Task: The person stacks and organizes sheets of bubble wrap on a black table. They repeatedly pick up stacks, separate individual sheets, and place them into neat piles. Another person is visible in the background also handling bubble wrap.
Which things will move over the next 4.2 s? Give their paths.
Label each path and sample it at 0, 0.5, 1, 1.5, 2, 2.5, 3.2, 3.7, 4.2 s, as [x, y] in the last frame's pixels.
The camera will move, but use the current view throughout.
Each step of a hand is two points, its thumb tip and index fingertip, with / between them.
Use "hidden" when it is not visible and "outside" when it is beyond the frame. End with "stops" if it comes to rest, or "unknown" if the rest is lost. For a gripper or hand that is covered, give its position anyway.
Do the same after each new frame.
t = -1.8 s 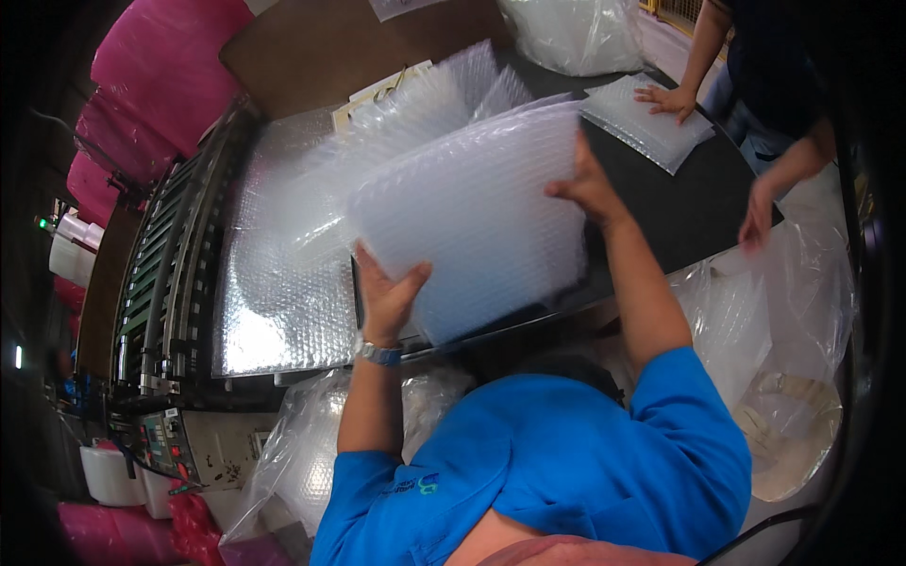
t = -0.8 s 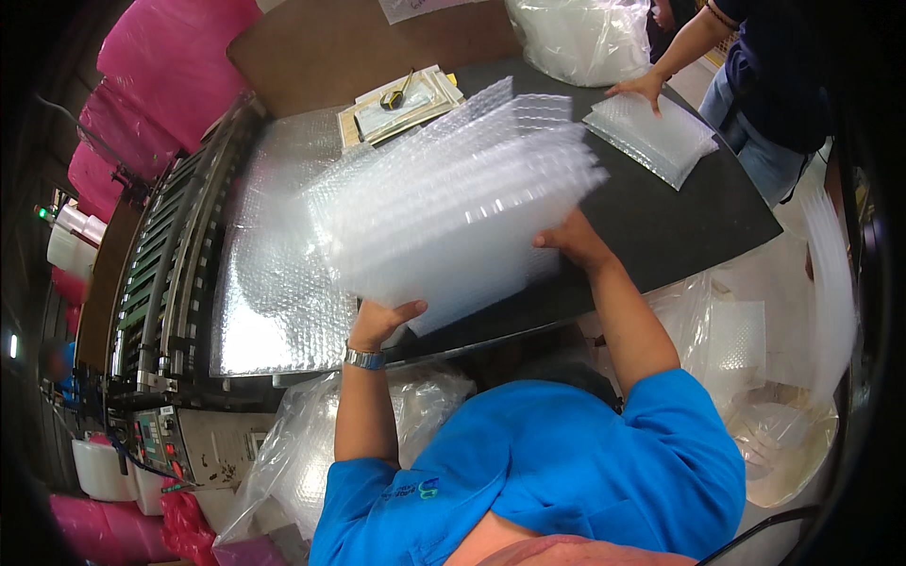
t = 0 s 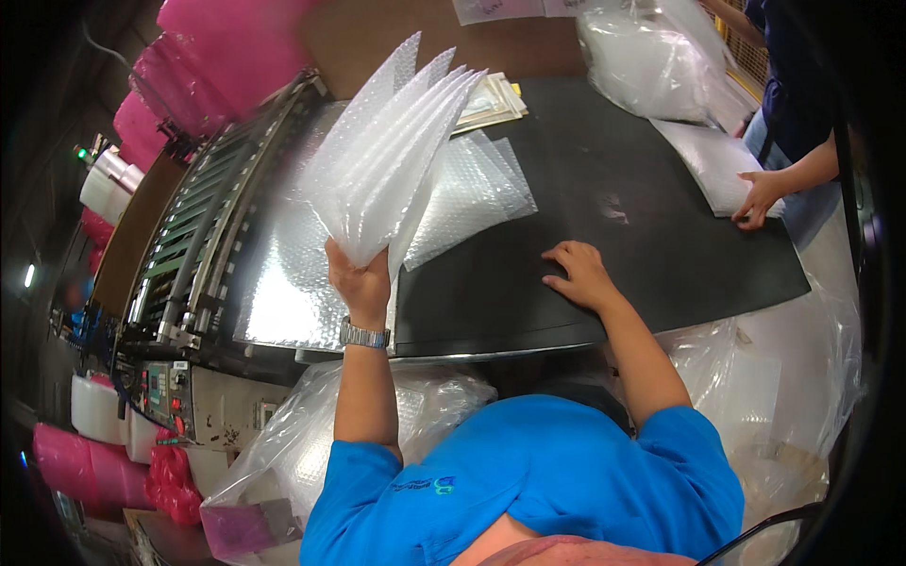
stack of clear bubble wrap sheets: [385, 158] [361, 166] [341, 158] [329, 172] [499, 194] [723, 319] [718, 400] [694, 373] [694, 373]
left hand: [381, 237]/[347, 227] [361, 245]/[324, 232] [355, 236]/[318, 227] [313, 234]/[341, 213] [456, 270]/[447, 245] [511, 312]/[507, 284] [514, 314]/[509, 291] [518, 317]/[512, 294] [518, 321]/[514, 301]
right hand: [548, 280]/[548, 256] [549, 281]/[548, 260] [549, 281]/[548, 260] [549, 280]/[547, 261] [566, 278]/[545, 226] [764, 372]/[749, 355] [743, 423]/[754, 438] [564, 273]/[564, 251] [545, 284]/[543, 264]

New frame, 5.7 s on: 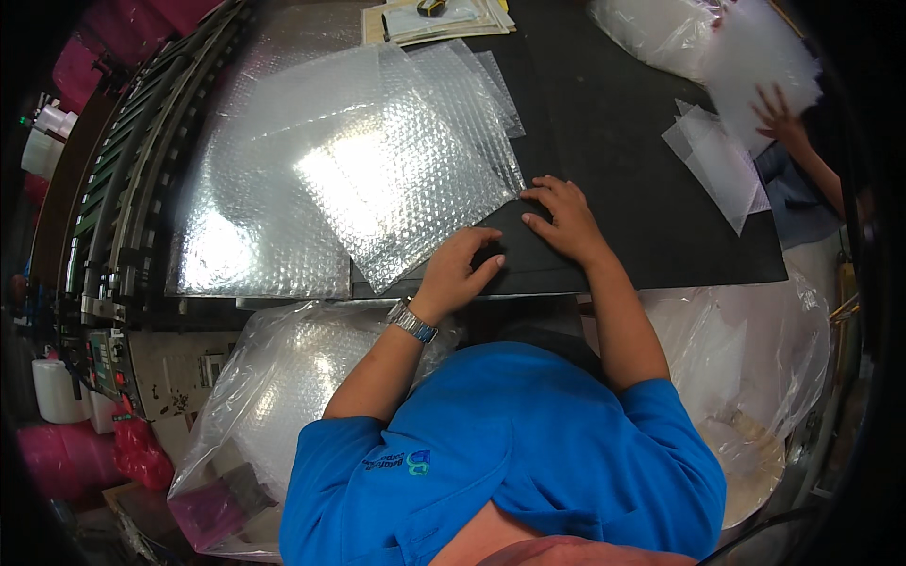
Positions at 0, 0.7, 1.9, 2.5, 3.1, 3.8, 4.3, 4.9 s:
stack of clear bubble wrap sheets: [432, 96] [432, 96] [432, 96] [432, 96] [459, 146] [429, 141] [431, 162] [429, 167]
single clear bubble wrap sheet: [406, 191] [406, 191] [408, 183] [578, 82] [443, 99] [425, 113] hidden hidden
left hand: [500, 261]/[496, 236] [500, 261]/[495, 237] [463, 230]/[461, 211] [342, 149]/[327, 129] [323, 129]/[305, 114] [347, 140]/[334, 121] [316, 128]/[281, 111] [417, 177]/[388, 134]
right hand: [529, 219]/[527, 194] [529, 217]/[531, 182] [532, 179]/[541, 151] [661, 130]/[662, 117] [488, 95]/[513, 76] [502, 90]/[506, 71] [448, 89]/[468, 80] [505, 81]/[530, 69]

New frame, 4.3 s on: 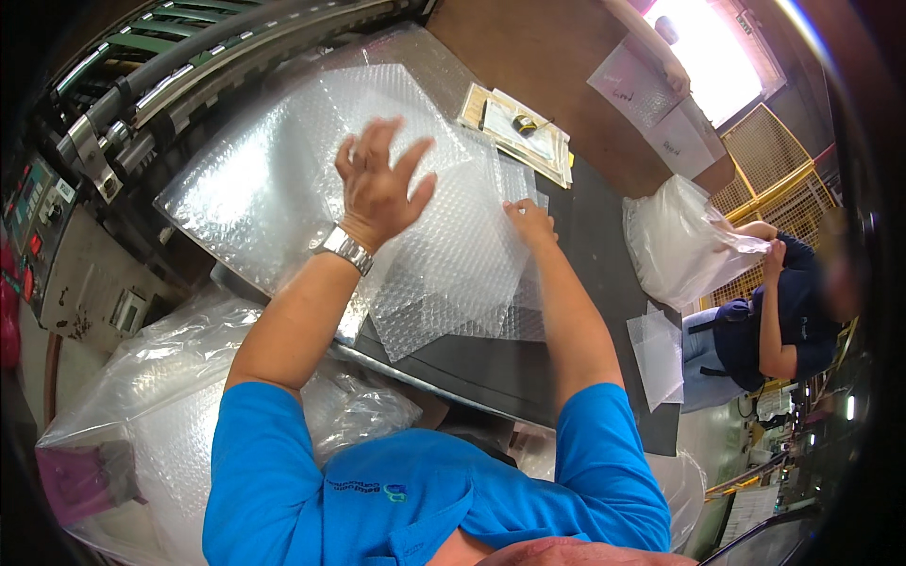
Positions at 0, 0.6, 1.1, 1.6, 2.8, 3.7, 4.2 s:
stack of clear bubble wrap sheets: [453, 255] [465, 266] [481, 305] [494, 329] [532, 329] [616, 294] [592, 301]
left hand: [429, 175]/[422, 138] [456, 269]/[448, 215] [444, 223]/[437, 173] [444, 218]/[407, 178] [469, 318]/[431, 238] [520, 317]/[500, 206] [512, 317]/[481, 206]
right hand: [503, 205]/[517, 206] [554, 232]/[566, 227] [555, 281]/[568, 266] [568, 335]/[584, 301] [570, 357]/[582, 324] [607, 358]/[634, 327] [598, 360]/[616, 327]

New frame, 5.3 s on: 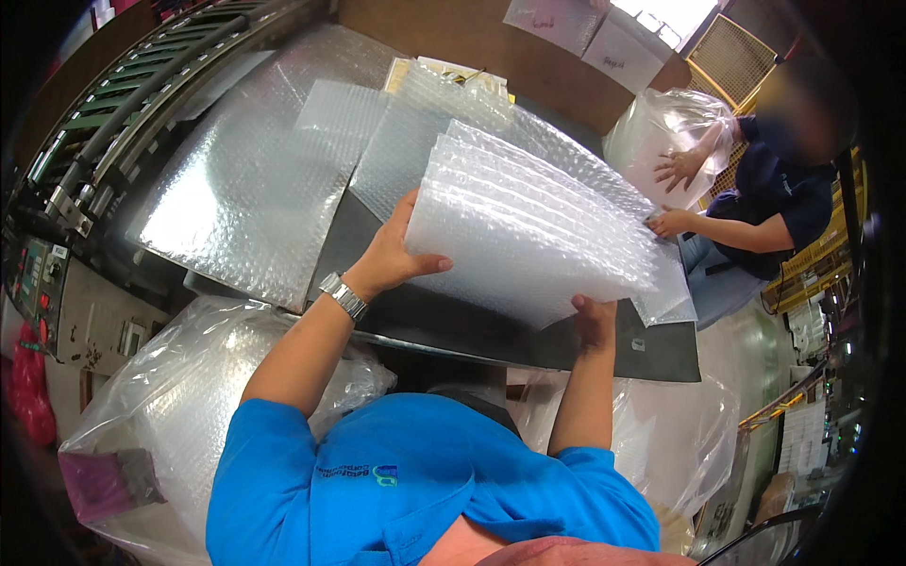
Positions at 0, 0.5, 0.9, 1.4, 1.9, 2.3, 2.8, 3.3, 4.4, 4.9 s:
stack of clear bubble wrap sheets: [524, 233] [607, 204] [595, 224] [511, 242] [502, 219] [514, 220] [496, 237] [375, 153] [338, 87] [320, 108]
left hand: [450, 267]/[430, 191] [452, 258]/[443, 205] [422, 219]/[424, 172] [433, 271]/[416, 199] [434, 247]/[409, 198] [454, 288]/[450, 148] [433, 277]/[410, 219] [337, 187]/[314, 178] [313, 179]/[258, 154] [251, 166]/[292, 153]
right hand: [574, 296]/[588, 253] [637, 294]/[652, 265] [642, 313]/[642, 277] [541, 283]/[570, 251] [540, 274]/[563, 239] [574, 289]/[601, 226] [561, 244]/[580, 204] [466, 267]/[476, 237] [469, 273]/[473, 248] [470, 272]/[474, 248]

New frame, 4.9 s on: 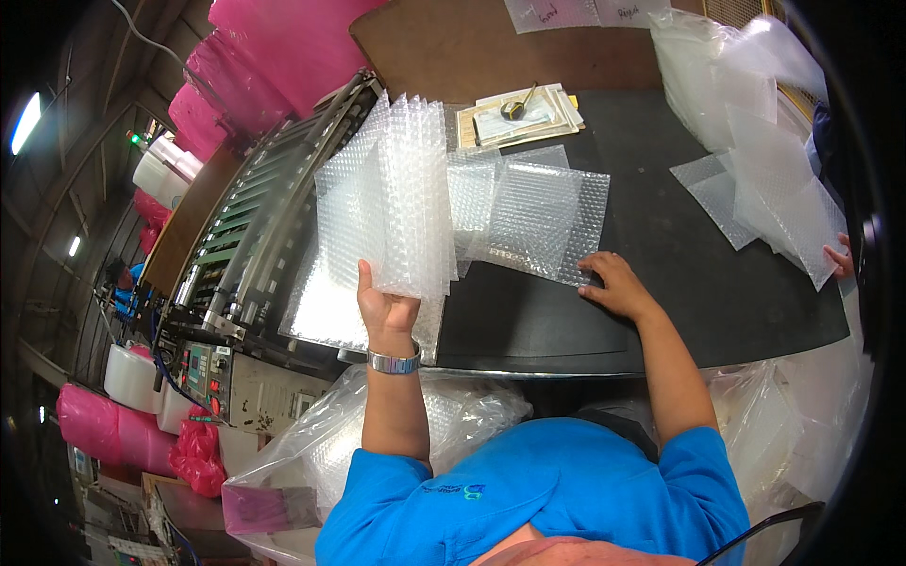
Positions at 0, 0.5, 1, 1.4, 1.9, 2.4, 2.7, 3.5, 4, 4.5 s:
stack of clear bubble wrap sheets: [394, 198] [392, 201] [389, 198] [400, 199] [480, 228] [708, 330] [723, 429] [736, 457] hidden hidden
stack of clear bubble wrap sheets: [517, 215] [517, 215] [517, 215] [517, 215] [517, 215] [517, 215] [517, 215] [517, 215] [517, 215] [474, 229]
left hand: [358, 262]/[389, 240] [357, 265]/[387, 242] [365, 260]/[388, 238] [369, 262]/[395, 238] [435, 274]/[456, 258] [582, 339]/[588, 297] [559, 279]/[558, 259] [552, 277]/[553, 258] [558, 281]/[560, 261] [560, 288]/[561, 265]
right hand: [583, 292]/[582, 267] [583, 291]/[583, 265] [584, 291]/[583, 267] [584, 291]/[583, 265] [615, 308]/[593, 258] [756, 381]/[743, 354] [749, 464]/[742, 452] [738, 490]/[730, 501] [717, 312]/[728, 290] [575, 225]/[590, 193]

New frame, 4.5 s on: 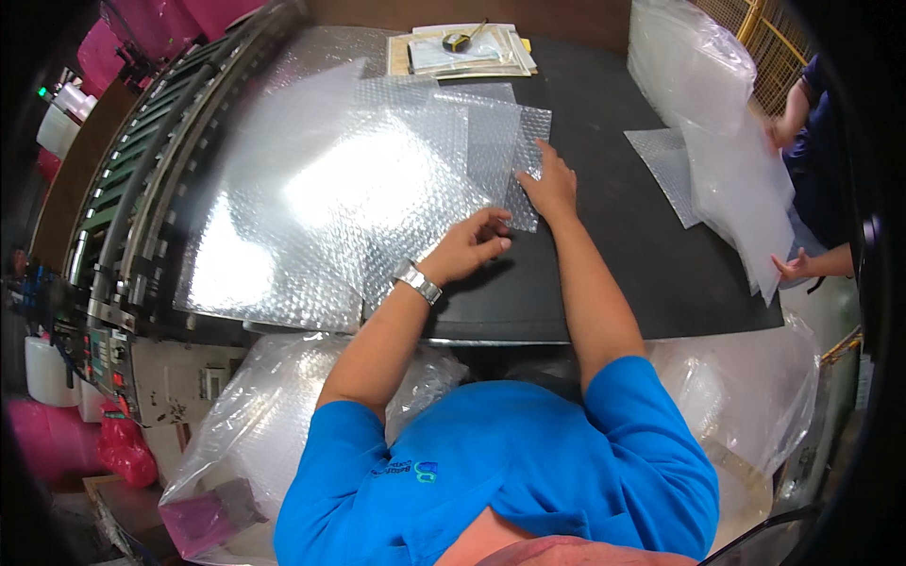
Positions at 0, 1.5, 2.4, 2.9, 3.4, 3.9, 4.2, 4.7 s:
stack of clear bubble wrap sheets: [418, 170] [509, 254] [546, 264] [509, 290] [543, 307] [522, 153] [482, 152] [485, 175]
left hand: [506, 244]/[507, 218] [443, 211]/[417, 182] [388, 167]/[374, 165] [390, 221]/[367, 204] [454, 272]/[437, 231] [320, 144]/[317, 145] [398, 160]/[369, 152] [395, 155]/[403, 159]
right hand: [520, 173]/[541, 142] [587, 174]/[613, 145] [671, 267]/[695, 253] [625, 266]/[645, 236] [587, 282]/[610, 238] [548, 107]/[537, 84] [514, 128]/[542, 116] [513, 148]/[521, 130]

